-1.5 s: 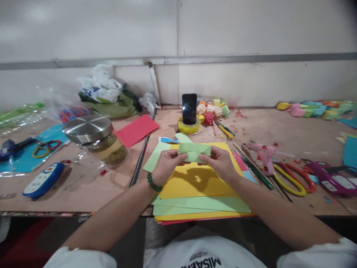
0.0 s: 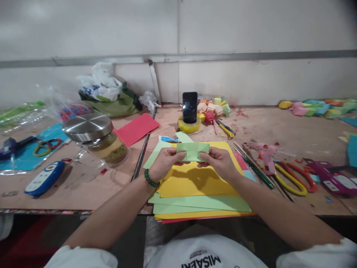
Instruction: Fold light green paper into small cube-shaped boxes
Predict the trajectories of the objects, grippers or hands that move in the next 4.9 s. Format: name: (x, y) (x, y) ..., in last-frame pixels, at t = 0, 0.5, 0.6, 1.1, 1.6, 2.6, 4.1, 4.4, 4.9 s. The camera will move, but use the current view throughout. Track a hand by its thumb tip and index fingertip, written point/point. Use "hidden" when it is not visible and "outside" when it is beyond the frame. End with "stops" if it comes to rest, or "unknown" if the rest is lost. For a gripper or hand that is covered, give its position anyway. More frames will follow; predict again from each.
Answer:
folded light green paper: (192, 152) (193, 151) (193, 151) (192, 153) (193, 154) (194, 155) (194, 155) (193, 157) (194, 164)
left hand: (190, 152)/(189, 154) (191, 153)/(190, 158) (192, 155)/(190, 157) (191, 154)/(191, 157) (191, 154)/(192, 158) (189, 156)/(190, 155) (185, 150)/(185, 159) (182, 145)/(184, 158) (189, 160)/(187, 161)
right hand: (199, 154)/(198, 156) (200, 154)/(202, 158) (200, 154)/(201, 157) (198, 156)/(199, 157) (198, 157)/(195, 153) (200, 158)/(197, 154) (205, 160)/(198, 157) (206, 162)/(198, 160) (205, 158)/(196, 151)

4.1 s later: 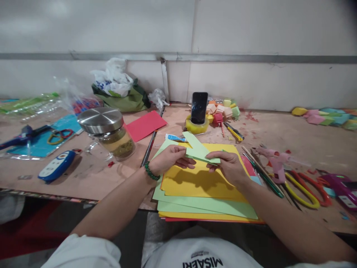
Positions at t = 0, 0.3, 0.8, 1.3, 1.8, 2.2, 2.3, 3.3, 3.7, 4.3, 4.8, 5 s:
folded light green paper: (201, 156) (200, 157) (202, 165) (203, 168) (203, 169) (202, 177) (202, 179) (203, 183) (202, 184) (203, 183) (204, 183) (203, 180)
left hand: (193, 150)/(192, 159) (191, 144)/(192, 158) (197, 160)/(195, 161) (203, 161)/(197, 163) (204, 161)/(197, 174) (201, 167)/(192, 178) (201, 169)/(193, 179) (205, 170)/(199, 178) (206, 169)/(199, 179) (204, 170)/(200, 181) (211, 180)/(200, 182) (210, 180)/(205, 186)
right hand: (213, 162)/(205, 158) (214, 164)/(205, 161) (213, 160)/(204, 151) (200, 168)/(200, 173) (199, 169)/(199, 173) (206, 167)/(206, 160) (206, 167)/(203, 166) (205, 168)/(207, 158) (205, 170)/(206, 161) (206, 167)/(208, 162) (208, 165)/(210, 162) (210, 164)/(211, 162)

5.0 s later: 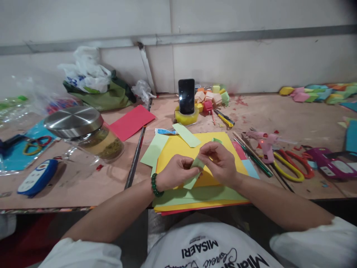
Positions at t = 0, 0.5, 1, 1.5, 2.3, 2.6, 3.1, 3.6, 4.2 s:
folded light green paper: (194, 172) (198, 170) (198, 173) (204, 161) (198, 160) (197, 154) (188, 156) (195, 165) (196, 166)
left hand: (202, 171)/(198, 177) (201, 161)/(202, 172) (213, 176)/(208, 178) (206, 184)/(204, 184) (200, 162)/(196, 170) (196, 157)/(191, 158) (190, 151)/(185, 154) (195, 161)/(195, 163) (195, 160)/(193, 167)
right hand: (200, 155)/(201, 153) (202, 148)/(204, 147) (200, 154)/(201, 152) (209, 142)/(214, 141) (201, 154)/(205, 147) (203, 149)/(208, 144) (199, 156)/(198, 158) (196, 158)/(195, 158) (196, 158)/(197, 162)

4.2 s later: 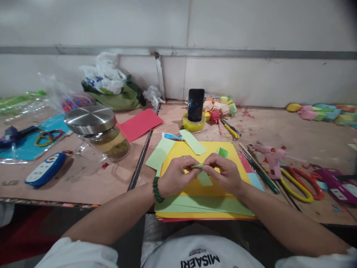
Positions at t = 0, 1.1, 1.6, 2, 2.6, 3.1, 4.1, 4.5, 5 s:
folded light green paper: (203, 173) (207, 184) (203, 181) (205, 180) (206, 183) (204, 182) (201, 181) (206, 183) (206, 182)
left hand: (202, 168)/(200, 174) (200, 179)/(202, 179) (198, 176)/(198, 173) (198, 198)/(203, 182) (202, 215)/(204, 187) (198, 213)/(200, 188) (200, 211)/(201, 189) (200, 209)/(201, 189) (198, 208)/(201, 190)
right hand: (203, 165)/(204, 170) (214, 175)/(218, 182) (213, 175)/(212, 175) (215, 182)/(211, 180) (224, 196)/(212, 192) (220, 194)/(211, 190) (206, 188)/(209, 190) (212, 187)/(221, 193) (227, 180)/(239, 190)

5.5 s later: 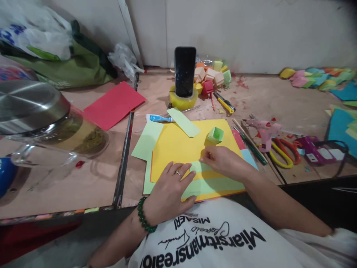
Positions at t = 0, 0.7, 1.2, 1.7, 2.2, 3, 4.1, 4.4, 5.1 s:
folded light green paper: (196, 167) (201, 169) (195, 171) (193, 173) (192, 173) (192, 172) (204, 169) (205, 175) (206, 172)
left hand: (193, 194)/(196, 174) (198, 194)/(193, 171) (212, 211)/(204, 178) (195, 202)/(197, 184) (199, 204)/(198, 184) (196, 200)/(194, 189) (201, 181)/(198, 153) (189, 172)/(191, 146) (208, 201)/(210, 188)
right hand: (202, 157)/(207, 161) (212, 165)/(214, 167) (208, 175)/(211, 179) (200, 167)/(202, 164) (190, 161)/(197, 158) (201, 157)/(197, 156) (210, 164)/(204, 159) (210, 161)/(204, 152) (212, 177)/(203, 153)

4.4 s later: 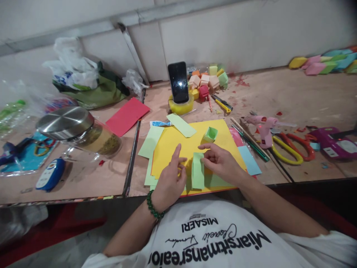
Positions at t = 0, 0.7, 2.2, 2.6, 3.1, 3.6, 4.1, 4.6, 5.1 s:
folded light green paper: (197, 170) (200, 169) (196, 169) (194, 170) (192, 167) (191, 167) (196, 169) (191, 171) (194, 150)
left hand: (182, 168)/(182, 144) (201, 195)/(203, 183) (195, 193)/(202, 185) (200, 194)/(207, 185) (186, 174)/(190, 174) (185, 170)/(185, 164) (184, 173)/(188, 170) (180, 165)/(188, 168) (198, 146)/(199, 146)
right hand: (202, 158)/(198, 151) (206, 173)/(199, 152) (211, 155)/(204, 145) (201, 163)/(194, 158) (198, 163)/(188, 161) (197, 167)/(194, 156) (207, 167)/(204, 164) (198, 169)/(193, 171) (203, 148)/(199, 151)

